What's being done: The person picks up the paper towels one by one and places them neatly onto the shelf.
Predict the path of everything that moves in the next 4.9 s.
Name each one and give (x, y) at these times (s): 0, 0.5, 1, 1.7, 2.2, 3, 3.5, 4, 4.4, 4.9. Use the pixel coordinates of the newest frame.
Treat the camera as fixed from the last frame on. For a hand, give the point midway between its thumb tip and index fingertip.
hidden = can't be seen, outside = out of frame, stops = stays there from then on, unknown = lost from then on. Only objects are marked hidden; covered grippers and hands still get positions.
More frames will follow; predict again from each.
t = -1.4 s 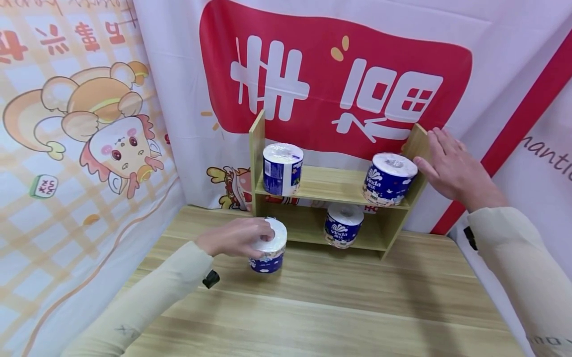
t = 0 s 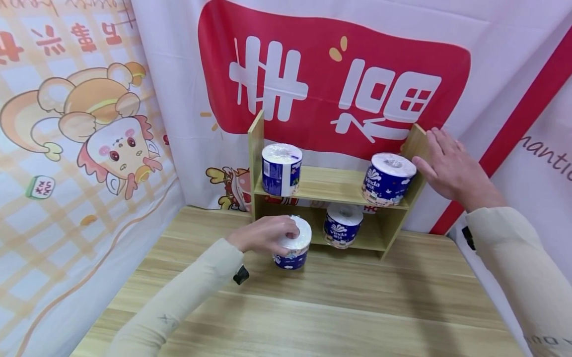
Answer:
blue and white wrapped paper towel roll: (292, 243) (299, 241) (304, 237) (307, 230) (308, 227) stops
left hand: (289, 245) (295, 243) (301, 238) (305, 231) (307, 228) (308, 224) stops

